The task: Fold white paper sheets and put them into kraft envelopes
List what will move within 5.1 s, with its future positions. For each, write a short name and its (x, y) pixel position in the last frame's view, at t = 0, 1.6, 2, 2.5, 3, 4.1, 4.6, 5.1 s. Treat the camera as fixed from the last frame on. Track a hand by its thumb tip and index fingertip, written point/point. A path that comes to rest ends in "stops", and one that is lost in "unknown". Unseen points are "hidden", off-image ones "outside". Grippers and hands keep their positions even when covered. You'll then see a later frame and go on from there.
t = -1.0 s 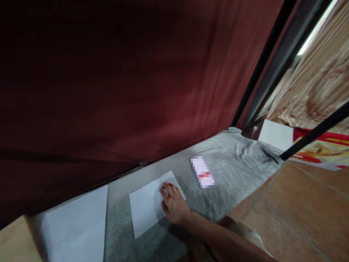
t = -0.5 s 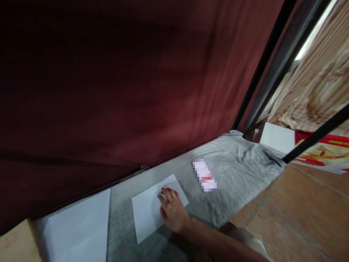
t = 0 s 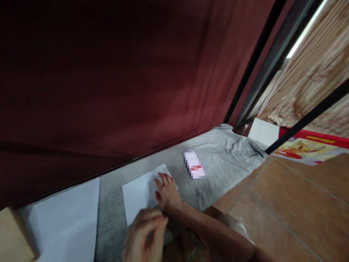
right hand: (156, 194)/(155, 180) (154, 191)/(153, 177) (147, 201)/(150, 183) (147, 198)/(149, 181) (153, 192)/(151, 179) (150, 195)/(149, 184) (160, 189)/(161, 175) (154, 193)/(153, 180)

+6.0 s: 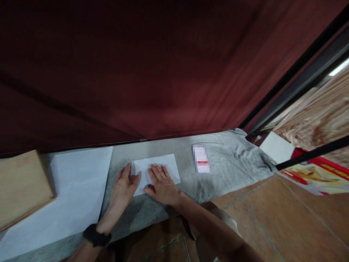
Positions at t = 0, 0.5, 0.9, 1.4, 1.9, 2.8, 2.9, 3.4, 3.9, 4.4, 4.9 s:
folded white paper sheet: (154, 172) (154, 172) (166, 152) (151, 174) (152, 173) (152, 173) (151, 173) (152, 173) (164, 149) (149, 161) (147, 169)
left hand: (137, 174)/(131, 165) (136, 170)/(132, 160) (137, 168)/(140, 164) (142, 173)/(138, 166) (138, 172)/(133, 159) (152, 179)/(149, 166) (150, 180)/(145, 166) (145, 180)/(137, 167) (163, 181)/(151, 160) (147, 173)/(150, 170) (145, 182)/(143, 179)
right hand: (145, 190)/(149, 170) (142, 193)/(140, 172) (177, 157)/(169, 150) (176, 164)/(180, 152) (149, 181)/(150, 169) (162, 172)/(164, 162) (165, 171)/(168, 160) (173, 169)/(174, 164) (174, 151)/(171, 152) (157, 165)/(150, 165) (161, 175)/(156, 170)

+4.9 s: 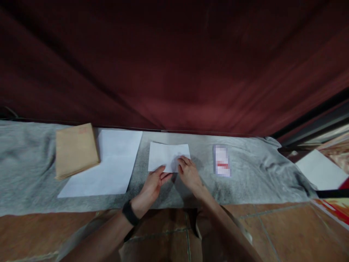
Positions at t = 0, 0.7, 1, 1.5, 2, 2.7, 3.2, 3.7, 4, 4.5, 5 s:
folded white paper sheet: (168, 157) (170, 159) (170, 158) (170, 158) (174, 161) (167, 162) (181, 152) (172, 161) stops
left hand: (166, 168)/(164, 165) (153, 167)/(152, 157) (152, 166)/(151, 156) (154, 166)/(151, 157) (160, 174)/(161, 169) (146, 154)/(149, 152) (163, 160)/(164, 156) unknown
right hand: (180, 166)/(176, 160) (171, 169)/(169, 159) (178, 167)/(179, 156) (179, 170)/(182, 157) (169, 176)/(161, 167) (177, 175)/(166, 167) (195, 158)/(193, 156) (194, 162)/(195, 153) (173, 169)/(171, 159) (174, 170)/(174, 158) (178, 169)/(177, 158)

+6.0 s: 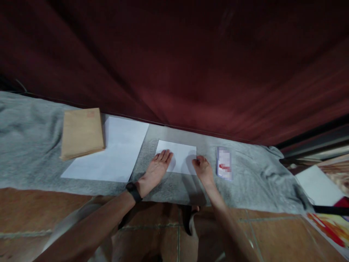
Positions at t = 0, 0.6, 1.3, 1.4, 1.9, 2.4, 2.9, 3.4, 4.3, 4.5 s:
folded white paper sheet: (177, 157) (182, 151) (178, 155) (178, 155) (177, 157) (177, 158) (177, 163) (175, 168) stops
left hand: (163, 163)/(173, 155) (166, 158)/(169, 148) (159, 156)/(167, 145) (158, 158)/(168, 148) (162, 172)/(169, 164) (165, 169)/(168, 165) (162, 165)/(165, 167) (157, 173)/(166, 171) (158, 177)/(168, 171) (158, 178)/(169, 170)
right hand: (195, 161)/(195, 160) (201, 153)/(200, 156) (186, 168)/(181, 168) (183, 170)/(179, 170) (183, 171)/(178, 170) (186, 171)/(183, 167) (181, 186)/(176, 175) (178, 175)/(173, 166) (186, 158)/(190, 149) (182, 161)/(184, 150)

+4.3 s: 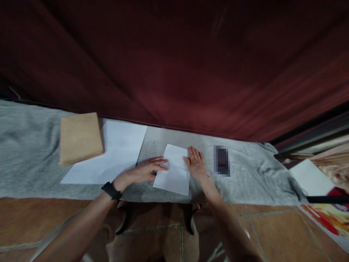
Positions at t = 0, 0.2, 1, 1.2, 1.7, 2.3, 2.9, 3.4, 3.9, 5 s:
folded white paper sheet: (174, 169) (174, 169) (177, 166) (176, 166) (175, 168) (175, 167) (176, 167) (175, 167) (176, 168) (174, 159)
left hand: (159, 178)/(168, 172) (159, 179)/(169, 170) (174, 163)/(176, 153) (173, 163)/(173, 152) (172, 173)/(174, 160) (164, 177)/(166, 163) (174, 173)/(177, 162) (176, 194)/(182, 179) (164, 190)/(177, 181) unknown
right hand: (185, 158)/(189, 149) (181, 161)/(183, 151) (177, 164)/(177, 154) (178, 165)/(181, 154) (182, 167)/(186, 156) (186, 167)/(190, 157) (177, 168)/(178, 158) (188, 160)/(189, 151) (193, 171)/(186, 160) (184, 160)/(182, 151)

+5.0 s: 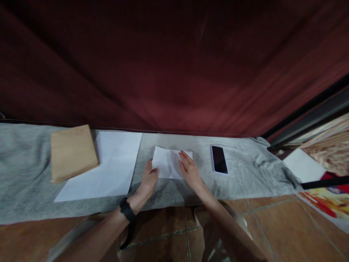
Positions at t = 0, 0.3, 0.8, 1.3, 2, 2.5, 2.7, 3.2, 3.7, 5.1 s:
folded white paper sheet: (171, 163) (171, 163) (172, 164) (172, 163) (173, 164) (173, 165) (173, 165) (173, 164) (170, 168) (178, 166)
right hand: (181, 163)/(178, 154) (171, 173)/(169, 162) (176, 170)/(173, 160) (184, 166)/(185, 157) (178, 166)/(176, 157) (185, 160)/(186, 152) (185, 158)/(186, 151) (185, 159)/(186, 152) (186, 160)/(185, 158) (186, 174)/(179, 164)

